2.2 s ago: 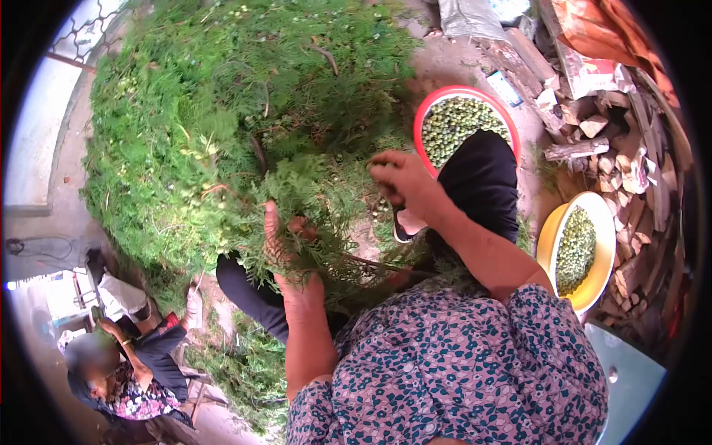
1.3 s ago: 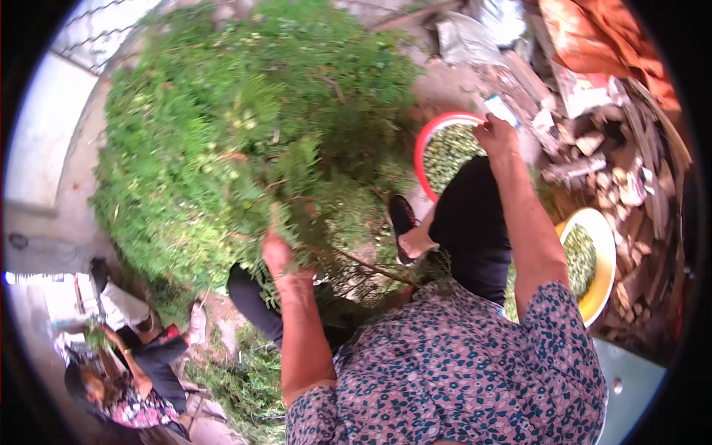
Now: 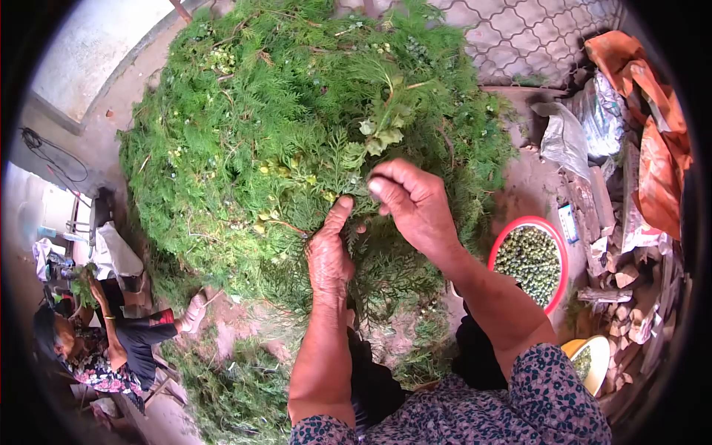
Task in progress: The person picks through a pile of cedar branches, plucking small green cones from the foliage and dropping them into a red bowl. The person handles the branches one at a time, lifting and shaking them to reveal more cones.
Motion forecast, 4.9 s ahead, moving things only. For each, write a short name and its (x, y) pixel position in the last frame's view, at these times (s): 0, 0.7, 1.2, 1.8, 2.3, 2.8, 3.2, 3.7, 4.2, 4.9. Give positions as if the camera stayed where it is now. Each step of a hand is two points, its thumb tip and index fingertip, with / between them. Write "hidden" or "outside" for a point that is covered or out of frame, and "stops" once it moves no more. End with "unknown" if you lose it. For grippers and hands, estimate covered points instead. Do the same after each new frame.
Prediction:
cedar branch with green cones: (339, 184) (353, 175) (353, 176) (360, 176) stops
handful of small green cones: hidden hidden hidden hidden hidden hidden (396, 181) (377, 187) (388, 174) (375, 185)
left hand: (345, 201)/(346, 196) (367, 194)/(361, 186) (367, 191)/(366, 194) (377, 197)/(372, 195) (374, 196)/(369, 196) (380, 200)/(382, 207) (376, 194)/(375, 195) stops
right hand: (372, 197)/(372, 184) (382, 184)/(380, 167) (386, 181)/(379, 171) (380, 191)/(380, 182) (397, 178)/(391, 175) (377, 186)/(387, 171) (395, 171)/(393, 172) (382, 196)/(372, 182) (391, 181)/(385, 176) (384, 187)/(377, 183)

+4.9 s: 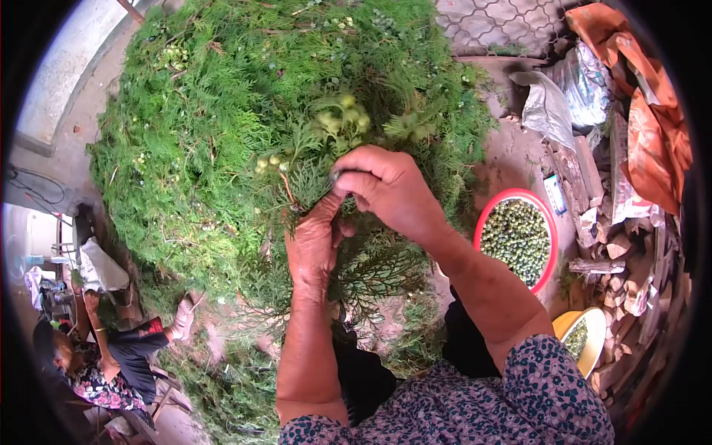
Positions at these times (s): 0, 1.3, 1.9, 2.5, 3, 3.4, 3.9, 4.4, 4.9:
cedar branch with green cones: (325, 165) (327, 169) (335, 165) (330, 159) (327, 160) (330, 168) (337, 164) (343, 164) (340, 170)
handful of small green cones: (336, 176) hidden (370, 153) (361, 154) (354, 155) (364, 163) (375, 173) (386, 183) (388, 178)
left hand: (339, 190)/(339, 190) (341, 188)/(328, 180) (328, 178)/(331, 175) (335, 175)/(329, 172) (329, 178)/(312, 169) (348, 180)/(324, 165) (335, 176)/(329, 175) (342, 177)/(336, 176) (329, 179)/(327, 177)
right hand: (346, 177)/(337, 174) (346, 179)/(345, 166) (373, 143)/(364, 139) (353, 168)/(352, 160) (360, 163)/(353, 156) (350, 168)/(351, 157) (363, 150)/(360, 148) (370, 149)/(366, 153) (378, 145)/(370, 142)

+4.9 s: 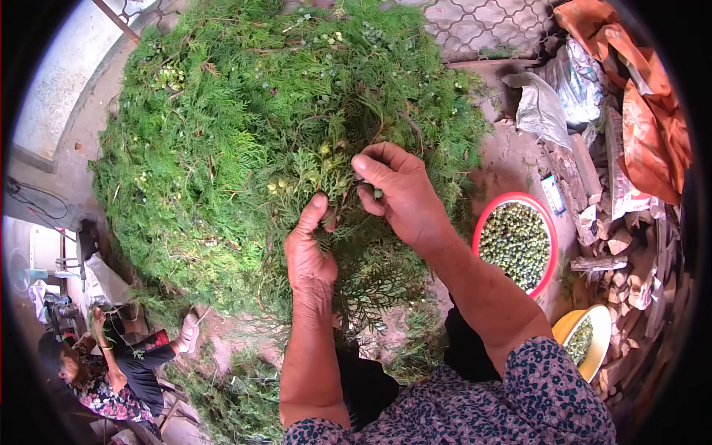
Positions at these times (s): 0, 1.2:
cedar branch with green cones: (332, 187) (345, 209)
left hand: (321, 197)/(320, 194) (306, 203)/(315, 201)
right hand: (365, 162)/(358, 160) (486, 176)/(481, 169)

